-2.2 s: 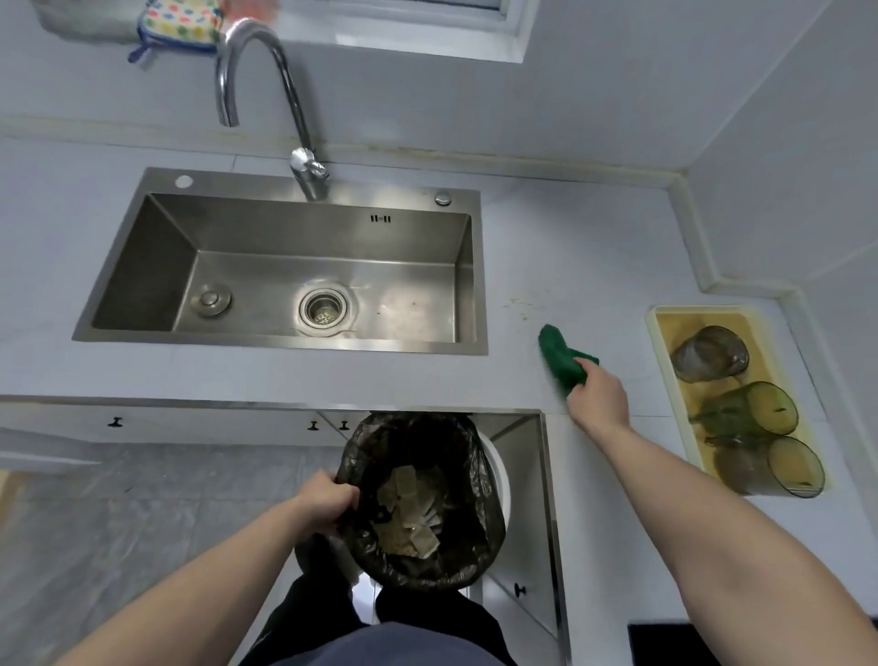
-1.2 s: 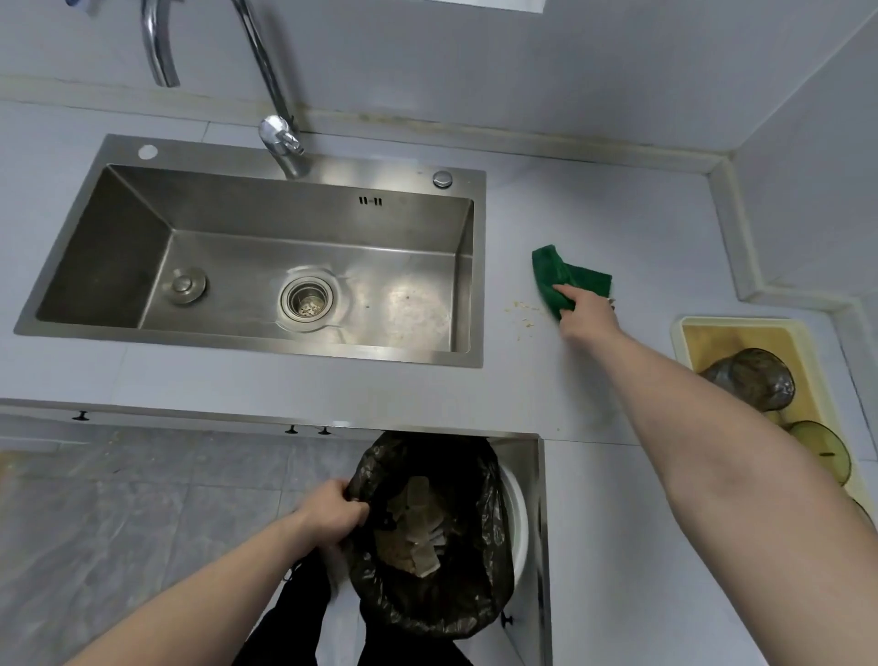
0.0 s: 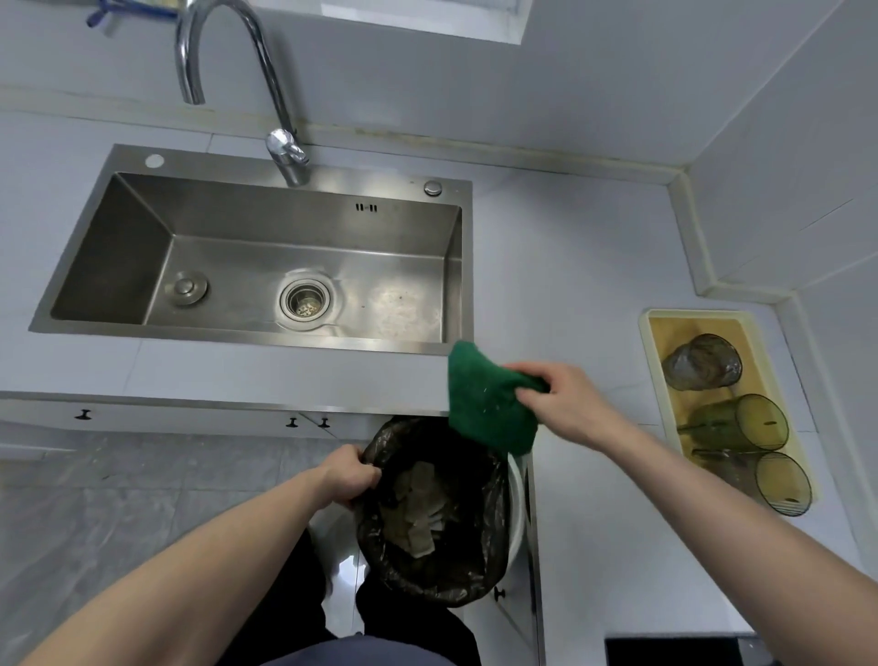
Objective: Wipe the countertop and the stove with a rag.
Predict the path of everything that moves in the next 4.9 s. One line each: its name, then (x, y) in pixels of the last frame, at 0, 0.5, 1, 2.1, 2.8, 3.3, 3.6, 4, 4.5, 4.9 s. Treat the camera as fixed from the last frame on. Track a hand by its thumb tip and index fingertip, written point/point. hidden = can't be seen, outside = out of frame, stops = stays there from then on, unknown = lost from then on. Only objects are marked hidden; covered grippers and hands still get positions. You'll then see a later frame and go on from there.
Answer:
green rag: (490, 400) (526, 296) (431, 404) (573, 402) (573, 418) (556, 465) (425, 529) (485, 565) outside outside
trash bin with black liner: (435, 508) (435, 508) (434, 510) (439, 507) (440, 509) (440, 512) (434, 519) (404, 533) outside outside
left hand: (373, 479)/(375, 477) (374, 478)/(377, 473) (373, 478)/(380, 474) (378, 485)/(381, 483) (382, 490)/(379, 485) (380, 493)/(379, 489) (383, 491)/(377, 495) (342, 513)/(342, 502) (324, 599)/(330, 592) outside
right hand: (523, 392)/(494, 371) (548, 327)/(529, 307) (452, 436)/(427, 426) (563, 442)/(553, 418) (609, 443)/(602, 417) (552, 504)/(543, 481) (478, 518)/(467, 493) (523, 610)/(526, 579) outside outside

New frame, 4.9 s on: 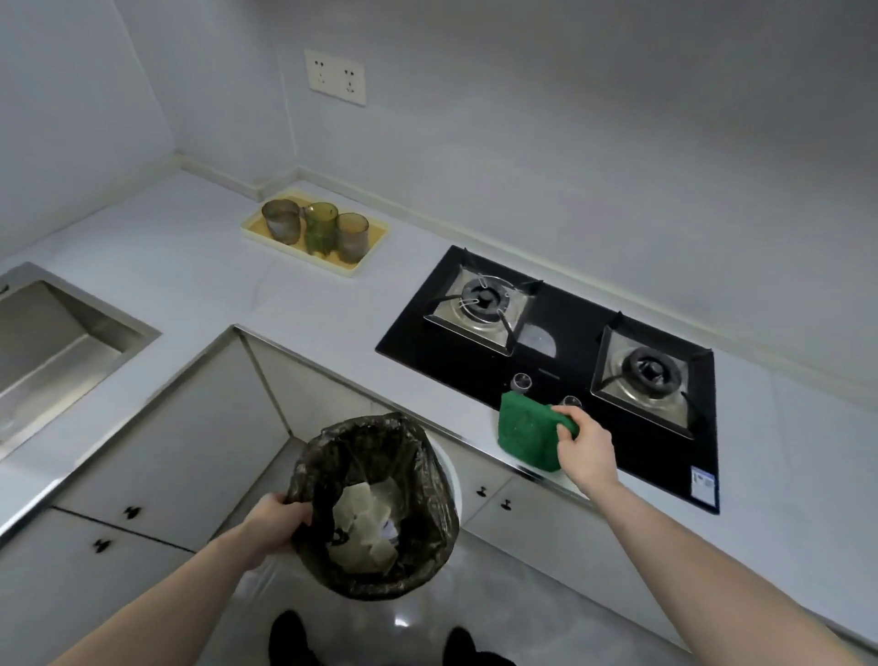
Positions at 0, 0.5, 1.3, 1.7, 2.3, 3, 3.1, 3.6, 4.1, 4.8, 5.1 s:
green rag: (531, 431) (646, 480) outside outside (862, 552) (837, 545) (843, 543) outside (837, 493) (818, 525) (807, 547)
trash bin with black liner: (375, 505) (479, 559) (625, 630) (665, 657) outside outside outside outside outside outside outside
left hand: (305, 527)/(308, 525) (409, 576)/(413, 574) (556, 633)/(552, 631) outside outside outside outside outside outside outside outside
right hand: (564, 427)/(551, 410) (680, 485)/(666, 465) outside outside (859, 587)/(835, 557) (830, 558)/(820, 528) (844, 555)/(829, 528) outside (825, 508)/(815, 486) (814, 541)/(797, 518) (812, 567)/(788, 542)

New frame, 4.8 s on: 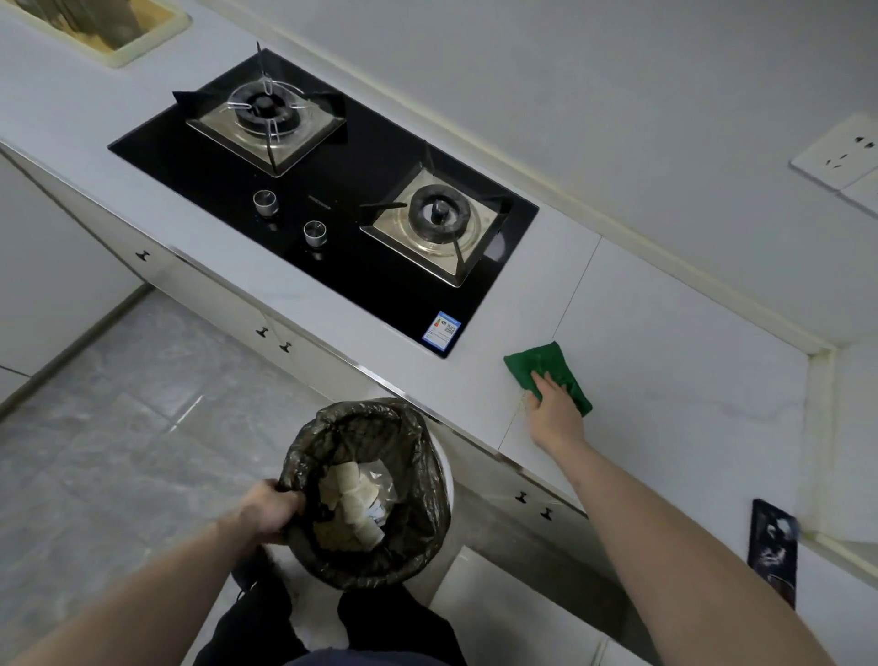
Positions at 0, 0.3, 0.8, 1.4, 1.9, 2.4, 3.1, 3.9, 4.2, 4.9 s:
green rag: (546, 378) (513, 392) (393, 464) (586, 356) (474, 418) (344, 433) (273, 411) (298, 435) (299, 428) (557, 401)
trash bin with black liner: (365, 493) (396, 500) (391, 495) (392, 488) (389, 489) (344, 477) (283, 475) (292, 481) stops
left hand: (301, 509)/(303, 511) (332, 505)/(334, 505) (328, 496)/(330, 494) (320, 503)/(324, 497) (320, 501)/(324, 497) (243, 511)/(252, 512) (190, 479)/(192, 477) (240, 477)/(227, 472) (239, 421)/(244, 403) (444, 368)/(469, 337)
right hand: (532, 391)/(535, 372) (504, 408)/(502, 388) (424, 451)/(411, 439) (607, 359)/(595, 355) (478, 437)/(471, 436) (358, 429)/(349, 421) (282, 410)/(278, 403) (309, 440)/(306, 433) (313, 428)/(311, 419) (521, 415)/(538, 386)

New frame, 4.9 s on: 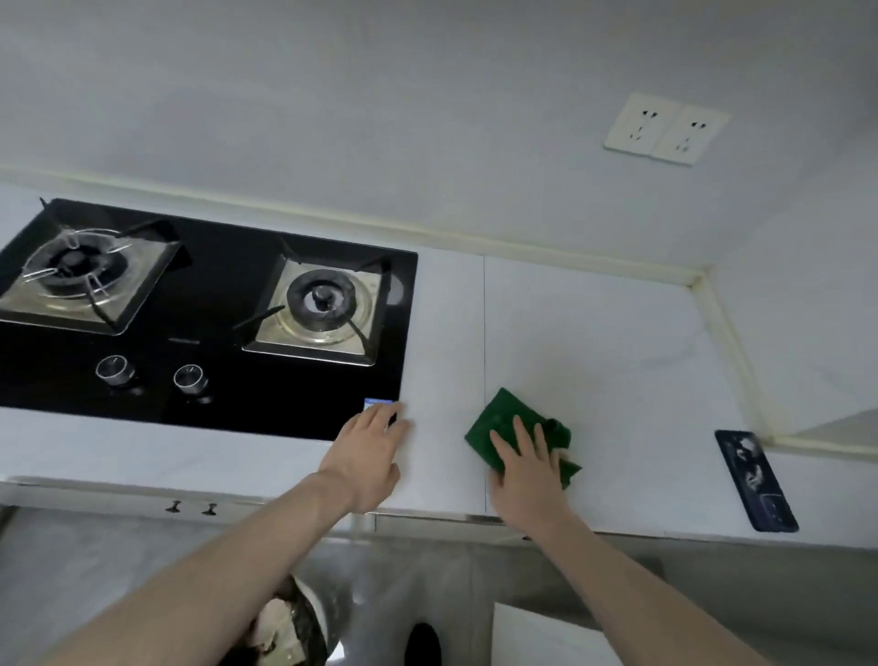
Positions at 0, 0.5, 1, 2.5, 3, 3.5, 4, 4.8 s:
green rag: (519, 435) (594, 392) (611, 318) (515, 395) (627, 447) (507, 464) (415, 477) (299, 474)
left hand: (397, 460)/(407, 415) (425, 432)/(436, 354) (412, 411)/(445, 342) (411, 403)/(441, 342) (424, 444)/(431, 354) (353, 482)/(387, 432) (83, 534)/(127, 470) (2, 500)/(28, 440)
right hand: (492, 467)/(495, 428) (565, 394)/(585, 378) (581, 312)/(601, 305) (491, 413)/(497, 381) (604, 458)/(620, 432) (474, 474)/(496, 442) (382, 494)/(401, 454) (269, 480)/(280, 452)

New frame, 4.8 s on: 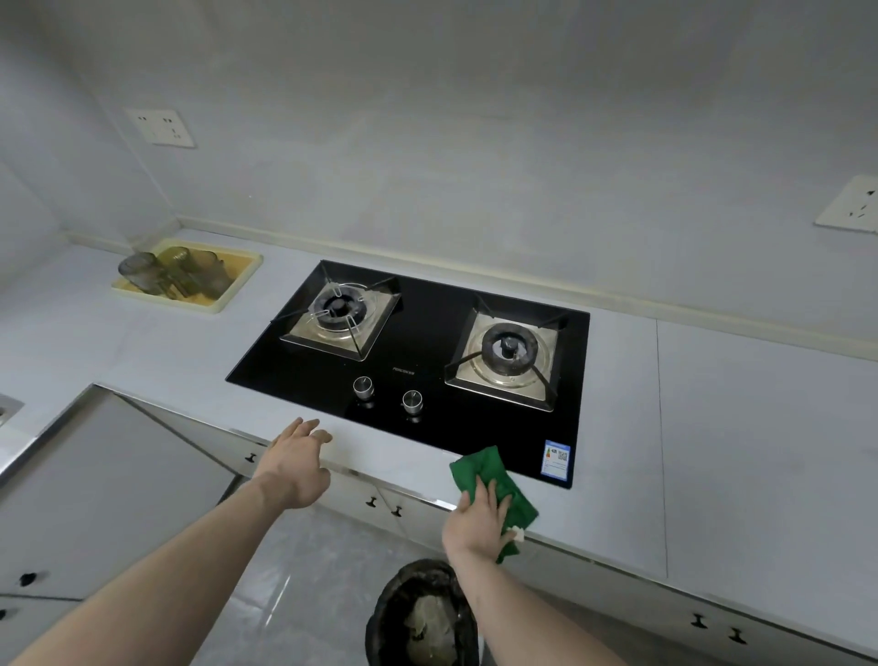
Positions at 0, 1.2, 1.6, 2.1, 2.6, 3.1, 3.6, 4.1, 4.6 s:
green rag: (492, 496) (449, 405) (419, 351) (398, 347) (404, 355) (394, 348) (402, 343) (413, 353) (401, 362)
left hand: (318, 468)/(327, 430) (237, 410)/(261, 376) (243, 409)/(267, 370) (245, 414)/(267, 368) (249, 415)/(266, 366) stops
right hand: (471, 495)/(476, 474) (452, 408)/(461, 391) (424, 344)/(429, 321) (383, 344)/(379, 326) (395, 365)/(401, 346) (392, 341)/(379, 328) (398, 323)/(392, 326) (408, 349)/(414, 324) (384, 388)/(388, 355)

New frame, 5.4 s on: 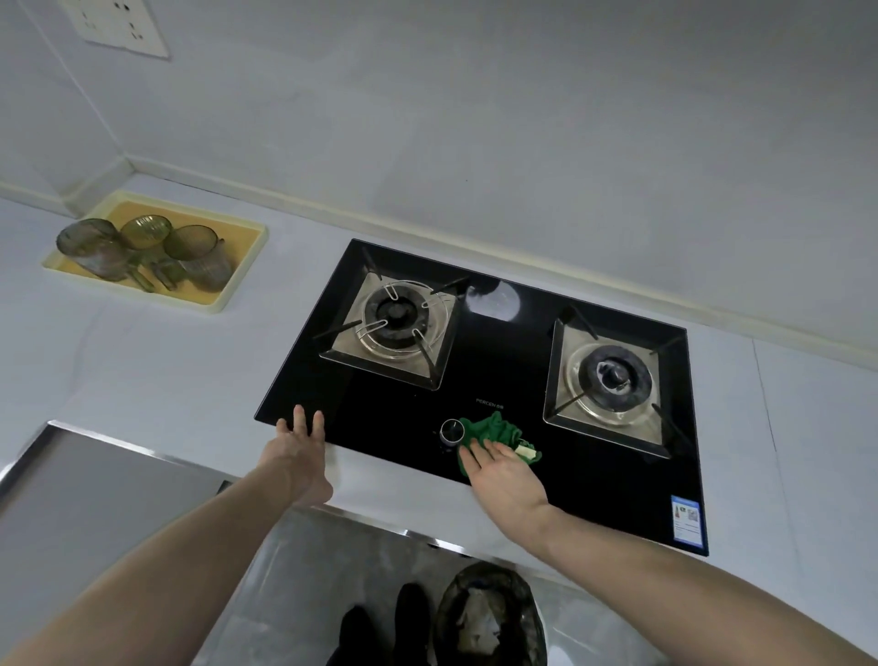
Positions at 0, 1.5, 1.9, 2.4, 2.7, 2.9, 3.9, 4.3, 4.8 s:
green rag: (495, 442) (486, 559) (499, 523) (495, 602) (395, 478) (360, 446) (193, 404) (101, 372) outside
left hand: (312, 481)/(319, 409) (302, 491)/(313, 412) (293, 531)/(307, 463) (292, 584)/(286, 542) (238, 577)/(240, 515) (165, 574)/(182, 502) outside outside outside
right hand: (489, 469)/(465, 434) (500, 609)/(474, 550) (517, 562)/(496, 513) (521, 635)/(486, 589) (417, 503)/(390, 464) (369, 465)/(364, 425) (176, 430)/(178, 387) (87, 399)/(77, 364) outside

